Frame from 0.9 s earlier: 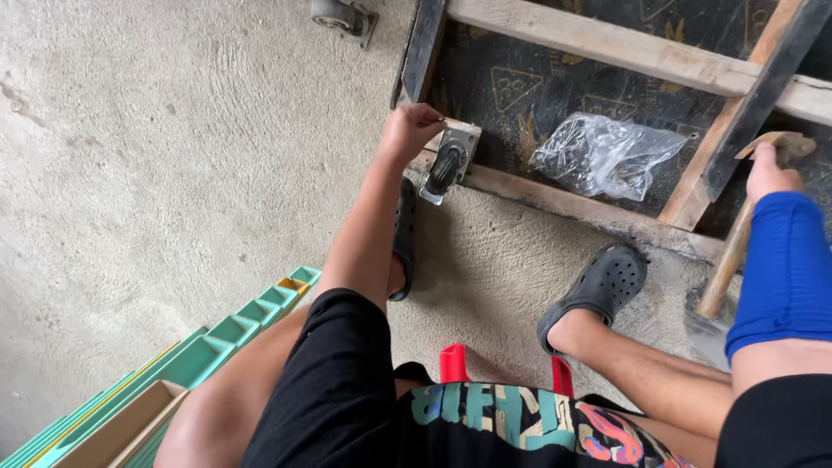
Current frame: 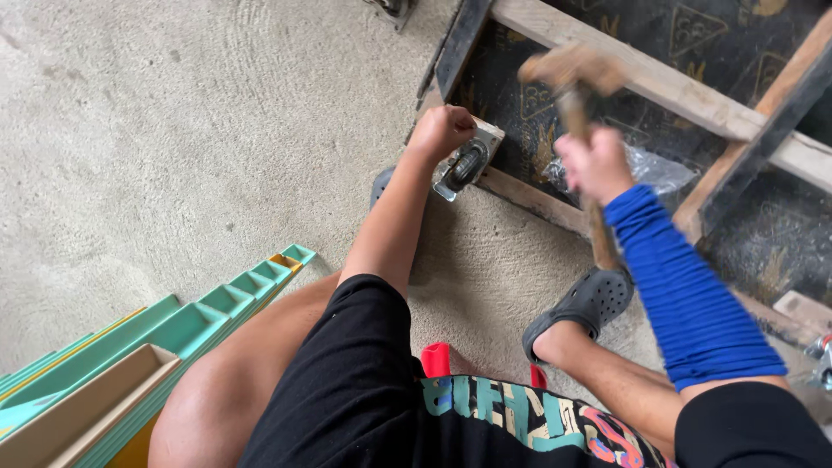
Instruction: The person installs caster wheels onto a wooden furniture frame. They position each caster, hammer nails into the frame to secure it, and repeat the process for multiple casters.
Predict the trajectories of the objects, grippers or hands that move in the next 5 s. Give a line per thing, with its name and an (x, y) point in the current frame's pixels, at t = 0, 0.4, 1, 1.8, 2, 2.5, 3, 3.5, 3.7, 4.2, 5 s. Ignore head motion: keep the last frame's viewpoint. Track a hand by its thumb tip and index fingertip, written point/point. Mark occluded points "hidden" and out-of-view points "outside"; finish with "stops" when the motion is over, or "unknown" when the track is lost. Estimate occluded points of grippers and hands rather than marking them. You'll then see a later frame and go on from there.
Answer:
rusty claw hammer with wooden handle: (576, 124) (532, 151) (539, 147) (525, 157) (530, 152) (533, 154) (530, 141) (512, 152) (521, 145) (530, 135) (526, 140)
left hand: (478, 130)/(476, 122) (486, 134)/(484, 125) (483, 125)/(481, 116) (484, 130)/(482, 123) (482, 131)/(481, 124) (483, 132)/(479, 123) (458, 137)/(453, 134) (481, 175)/(456, 154) (478, 176)/(453, 154) (481, 171)/(454, 149) (484, 171)/(457, 143)
right hand: (564, 141)/(567, 155) (524, 171)/(534, 170) (531, 170)/(539, 171) (519, 175)/(530, 173) (522, 172)/(531, 171) (517, 173)/(528, 181) (518, 163)/(524, 158) (504, 170)/(511, 161) (509, 165)/(517, 162) (513, 158)/(517, 163) (514, 159)/(517, 151)

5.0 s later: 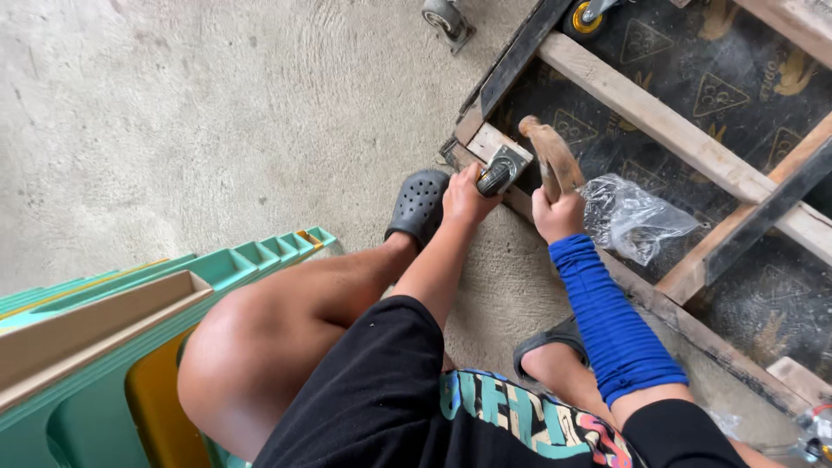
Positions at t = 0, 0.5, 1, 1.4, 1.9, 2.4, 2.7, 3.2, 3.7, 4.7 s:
rusty claw hammer with wooden handle: (551, 169) (560, 168) (528, 172) (534, 166) (538, 178) (545, 180) (554, 176) (582, 136) (559, 193) (552, 182)
right hand: (537, 185)/(541, 178) (549, 184)/(557, 192) (522, 190)/(530, 194) (527, 184)/(535, 196) (534, 198)/(541, 214) (538, 192)/(545, 189) (546, 188)/(550, 179) (571, 173)/(576, 174) (574, 226)/(585, 222) (564, 209)/(569, 203)

